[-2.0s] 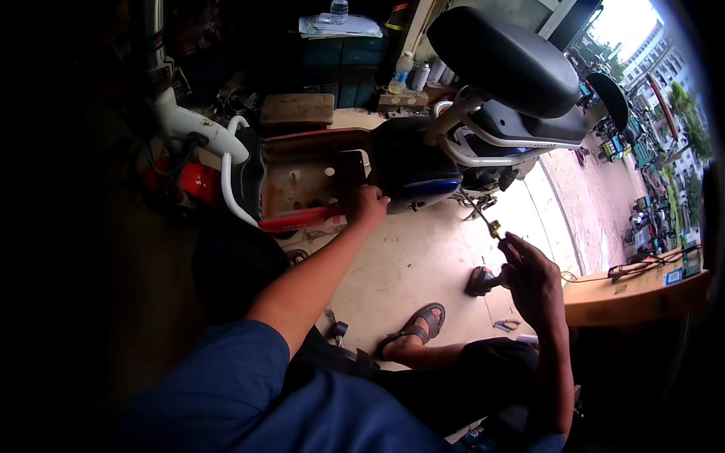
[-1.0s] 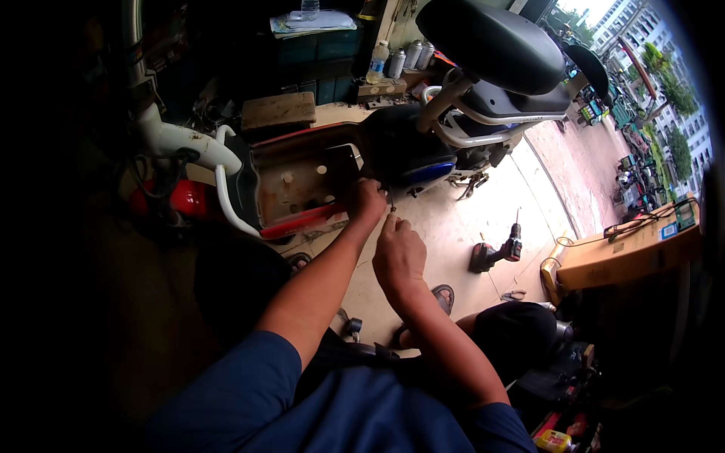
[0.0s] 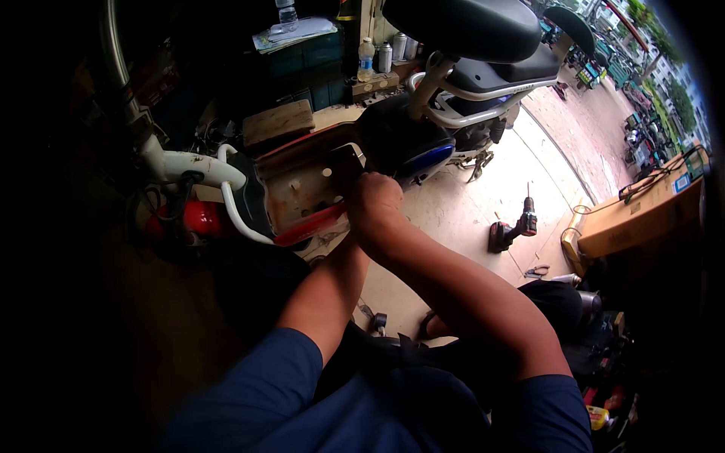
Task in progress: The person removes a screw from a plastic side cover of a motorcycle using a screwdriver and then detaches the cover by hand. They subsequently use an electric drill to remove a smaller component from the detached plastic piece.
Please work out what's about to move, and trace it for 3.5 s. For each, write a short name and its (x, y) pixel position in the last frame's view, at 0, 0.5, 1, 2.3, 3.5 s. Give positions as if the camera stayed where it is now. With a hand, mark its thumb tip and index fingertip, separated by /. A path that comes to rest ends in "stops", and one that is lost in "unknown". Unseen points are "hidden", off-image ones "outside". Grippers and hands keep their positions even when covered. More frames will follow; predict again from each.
red-handled screwdriver with a yellow piece on its shaft: (415, 205) (416, 205) (426, 207) (432, 225) (426, 225)
left hand: (390, 183)/(384, 187) (394, 181)/(386, 179) (386, 187)/(380, 182) (389, 179)/(391, 176) (390, 176)/(390, 173)
right hand: (365, 201)/(373, 198) (422, 225)/(418, 209) (430, 223)/(430, 206) (435, 238)/(438, 227) (427, 239)/(431, 226)

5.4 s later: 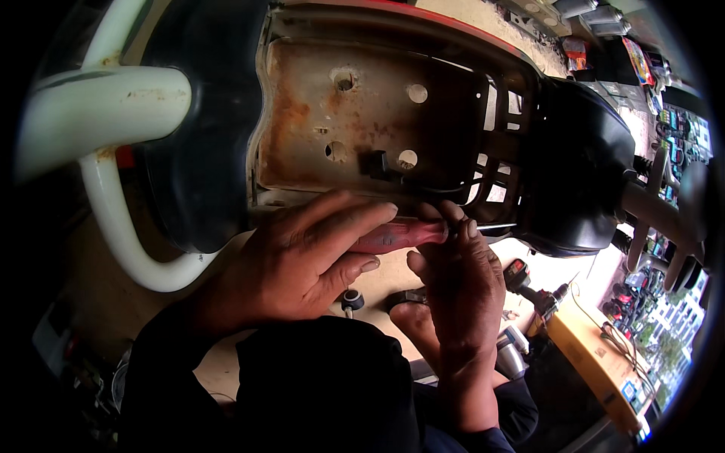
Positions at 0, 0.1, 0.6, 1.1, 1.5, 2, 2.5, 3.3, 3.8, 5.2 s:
red-handled screwdriver with a yellow piece on its shaft: (433, 231) (434, 229) (438, 226) (437, 239) (440, 240) (440, 240) (437, 224) (415, 210) stops
left hand: (367, 265)/(389, 208) (371, 258)/(393, 199) (377, 252)/(404, 198) (375, 277)/(397, 216) (385, 278)/(408, 215) (385, 277)/(406, 214) (378, 245)/(401, 202) (368, 225)/(390, 186) (371, 228)/(393, 185) (376, 224)/(395, 182)
right hand: (478, 221)/(442, 207) (481, 219)/(446, 203) (484, 220)/(454, 201) (481, 225)/(451, 214) (483, 228)/(455, 216) (483, 225)/(454, 214) (480, 223)/(443, 231) (433, 224)/(436, 193) (432, 224)/(436, 196) (428, 226)/(441, 195)

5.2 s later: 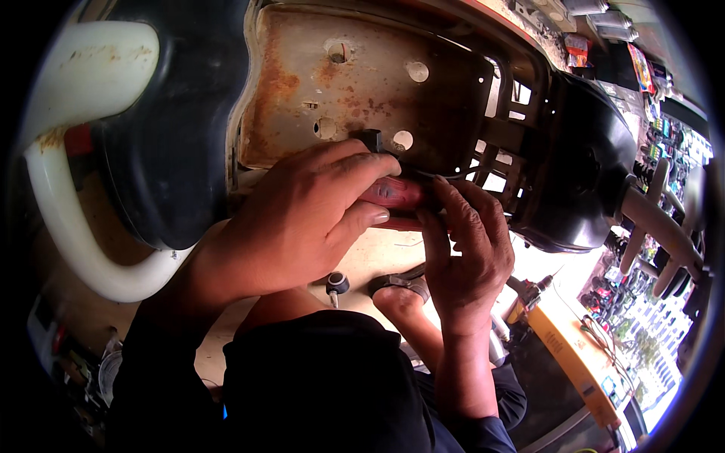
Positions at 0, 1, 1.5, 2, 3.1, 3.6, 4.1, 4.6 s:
red-handled screwdriver with a yellow piece on its shaft: (418, 195) (420, 184) (422, 187) (432, 186) (443, 185) (446, 188) (446, 174) (433, 190)
left hand: (370, 211)/(394, 166) (403, 189)/(402, 153) (404, 191)/(394, 136) (404, 181)/(407, 134) (397, 152)/(399, 136) (403, 156)/(397, 127) (422, 166)/(413, 120) (379, 174)/(401, 116)
right hand: (424, 215)/(441, 183) (429, 209)/(445, 177) (427, 209)/(449, 177) (432, 204)/(456, 172) (485, 199)/(451, 188) (495, 210)/(505, 188) (492, 212)/(499, 202) (498, 214)/(494, 205)

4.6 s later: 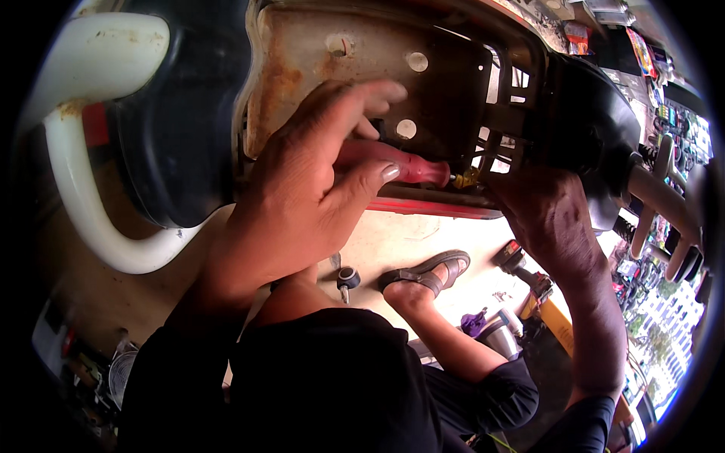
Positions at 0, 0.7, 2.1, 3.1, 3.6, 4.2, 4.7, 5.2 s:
red-handled screwdriver with a yellow piece on its shaft: (434, 173) (443, 167) (449, 163) (444, 161) (450, 161) (619, 234) (610, 343) (590, 391)
left hand: (379, 157)/(396, 100) (396, 148)/(400, 110) (397, 149)/(390, 112) (405, 152)/(408, 110) (402, 129)/(400, 85) (517, 191)/(511, 185) (508, 187)/(504, 183) (498, 174)/(492, 164)
right hand: (502, 198)/(497, 189) (503, 195)/(500, 181) (510, 193)/(505, 185) (509, 196)/(498, 172) (509, 196)/(498, 167) (596, 261)/(580, 246) (582, 367)/(572, 354) (563, 414)/(557, 398)

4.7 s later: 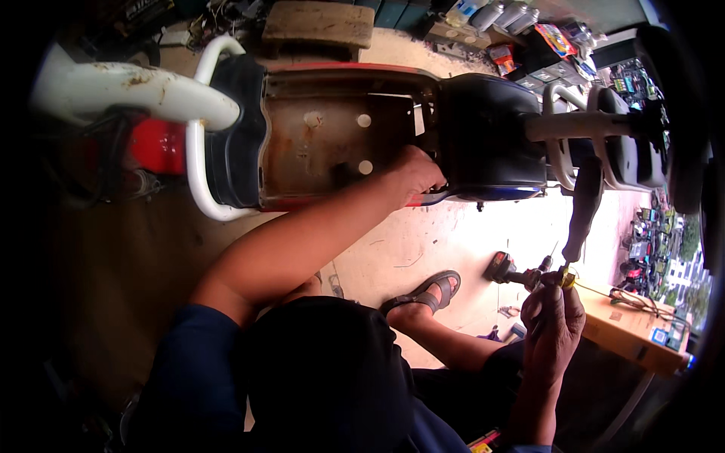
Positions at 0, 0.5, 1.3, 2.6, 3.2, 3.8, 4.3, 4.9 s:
red-handled screwdriver with a yellow piece on its shaft: (572, 251) (583, 306) (561, 290) (392, 221) (372, 185) (380, 182) stops
left hand: (446, 184)/(443, 183) (437, 178)/(431, 174) (436, 176)/(434, 173) (352, 211)/(369, 176) (340, 194)/(326, 166) (349, 190)/(335, 162) (350, 187)/(335, 161) (353, 182)/(343, 161)
right hand: (556, 284)/(541, 278) (567, 339)/(553, 327) (549, 329)/(532, 318) (431, 263)/(424, 237) (421, 182)/(404, 181) (428, 182)/(411, 184) stops

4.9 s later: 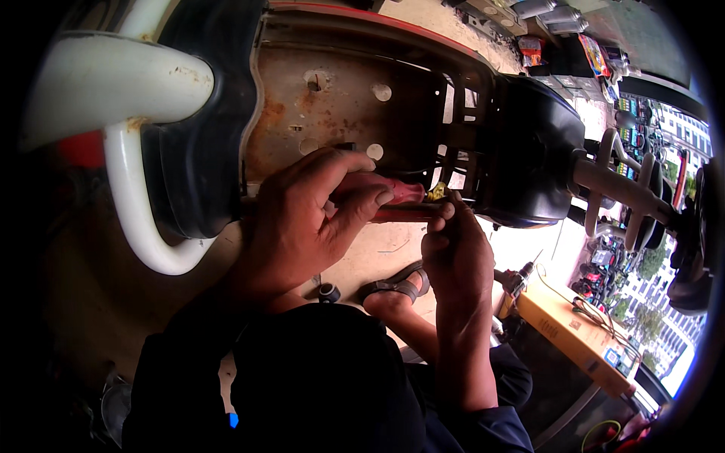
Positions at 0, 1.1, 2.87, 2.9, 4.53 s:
red-handled screwdriver with a yellow piece on its shaft: (412, 194) (413, 194) (414, 181) (418, 172) (601, 321)
left hand: (380, 197)/(370, 163) (376, 209)/(374, 163) (388, 178)/(378, 133) (390, 175)/(379, 128) (434, 158)/(422, 137)
right hand: (458, 198)/(441, 191) (461, 195)/(438, 198) (457, 195)/(456, 185) (456, 193)/(456, 182) (592, 315)/(607, 313)

